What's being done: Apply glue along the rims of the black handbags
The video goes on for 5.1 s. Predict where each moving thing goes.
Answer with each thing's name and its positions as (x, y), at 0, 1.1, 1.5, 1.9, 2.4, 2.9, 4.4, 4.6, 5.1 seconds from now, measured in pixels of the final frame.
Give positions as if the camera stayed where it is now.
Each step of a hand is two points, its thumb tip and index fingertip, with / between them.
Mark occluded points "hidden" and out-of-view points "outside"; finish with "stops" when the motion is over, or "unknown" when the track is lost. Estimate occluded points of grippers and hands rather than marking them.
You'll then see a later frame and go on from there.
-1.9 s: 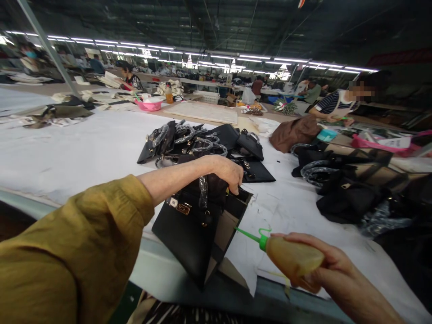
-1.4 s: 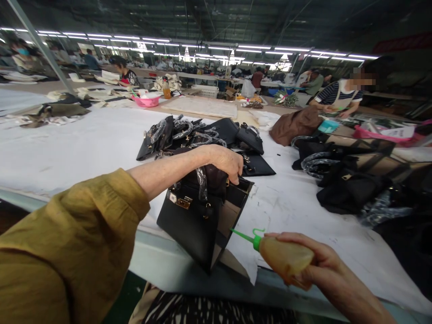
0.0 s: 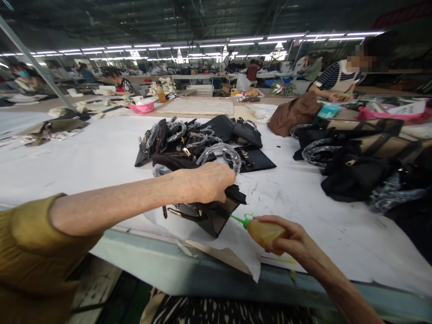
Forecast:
glue squeeze bottle with green nozzle: (265, 233) (259, 241) (257, 243) (255, 246) (255, 244) (253, 254) (251, 292) (255, 291) (254, 285)
black handbag with gold clasp: (203, 205) (189, 215) (184, 227) (182, 232) (178, 236) (177, 239) stops
left hand: (222, 197)/(221, 190) (215, 210)/(213, 200) (210, 222)/(211, 210) (208, 224)/(211, 211) (204, 226)/(208, 216) (202, 226)/(206, 217) (199, 219)/(200, 221) (199, 218)/(200, 220) (200, 216)/(200, 217)
right hand: (274, 245)/(257, 222) (267, 248)/(254, 228) (264, 249)/(252, 229) (261, 250)/(250, 230) (261, 245)/(250, 228) (257, 254)/(248, 235) (261, 293)/(248, 264) (265, 287)/(254, 263) unknown

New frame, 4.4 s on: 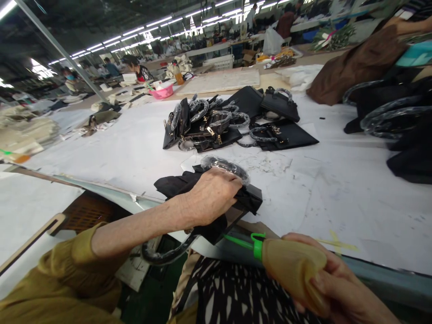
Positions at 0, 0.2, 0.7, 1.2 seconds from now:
glue squeeze bottle with green nozzle: (292, 267) (297, 267) (295, 262) (293, 256)

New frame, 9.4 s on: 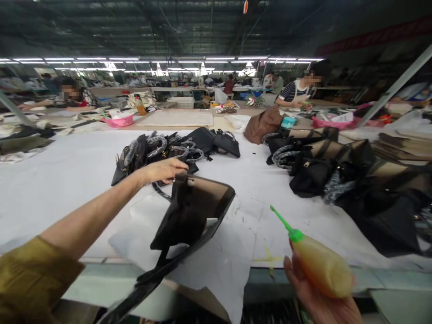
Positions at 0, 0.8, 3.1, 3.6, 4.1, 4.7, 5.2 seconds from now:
glue squeeze bottle with green nozzle: (319, 264) (249, 171) hidden hidden hidden (279, 170) (281, 172)
black handbag with wrapped handles: hidden (195, 216) (214, 195) (219, 191) (238, 208) (226, 212) (227, 208)
right hand: (346, 270)/(313, 248) (272, 161)/(252, 158) unknown

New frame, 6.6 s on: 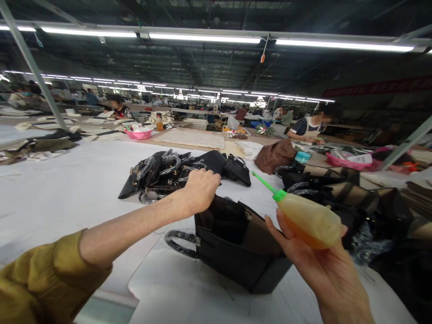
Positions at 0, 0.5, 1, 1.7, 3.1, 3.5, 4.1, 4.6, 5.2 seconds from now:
glue squeeze bottle with green nozzle: (308, 220) (308, 220) (306, 221) (302, 220) (348, 313) (325, 303) (323, 299) (323, 304) (314, 290)
black handbag with wrapped handles: (238, 248) (238, 248) (239, 247) (239, 248) (196, 278) (194, 283) (194, 283) (193, 285) (194, 281)
left hand: (210, 196)/(217, 194) (216, 231)/(225, 234) (235, 221)/(229, 212) (242, 220)/(239, 218) (232, 234)/(232, 227) (230, 239)/(231, 231) (231, 239)/(230, 237) (232, 240)/(230, 235) (235, 242)/(233, 238)
right hand: (348, 217)/(318, 207) (347, 216)/(320, 206) (347, 219)/(314, 204) (342, 215)/(307, 203) outside/(337, 277) (345, 318)/(316, 269) (344, 317)/(313, 273) outside/(306, 276) (334, 280)/(310, 276)

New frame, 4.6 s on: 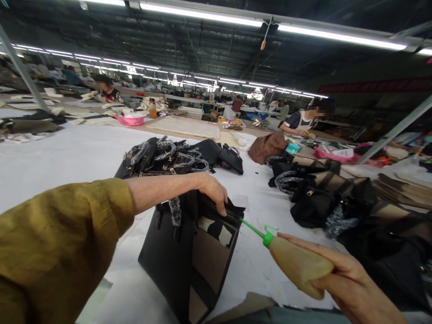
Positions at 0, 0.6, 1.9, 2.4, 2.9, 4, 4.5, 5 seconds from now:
glue squeeze bottle with green nozzle: (297, 263) (291, 254) (288, 258) (300, 254) (300, 251) (296, 260) (287, 256) hidden
right hand: (314, 279)/(286, 243) (308, 246)/(289, 244) (288, 268)/(291, 244) (301, 261)/(303, 242) (300, 262)/(302, 240) (295, 272)/(296, 249) (288, 263)/(287, 245) unknown

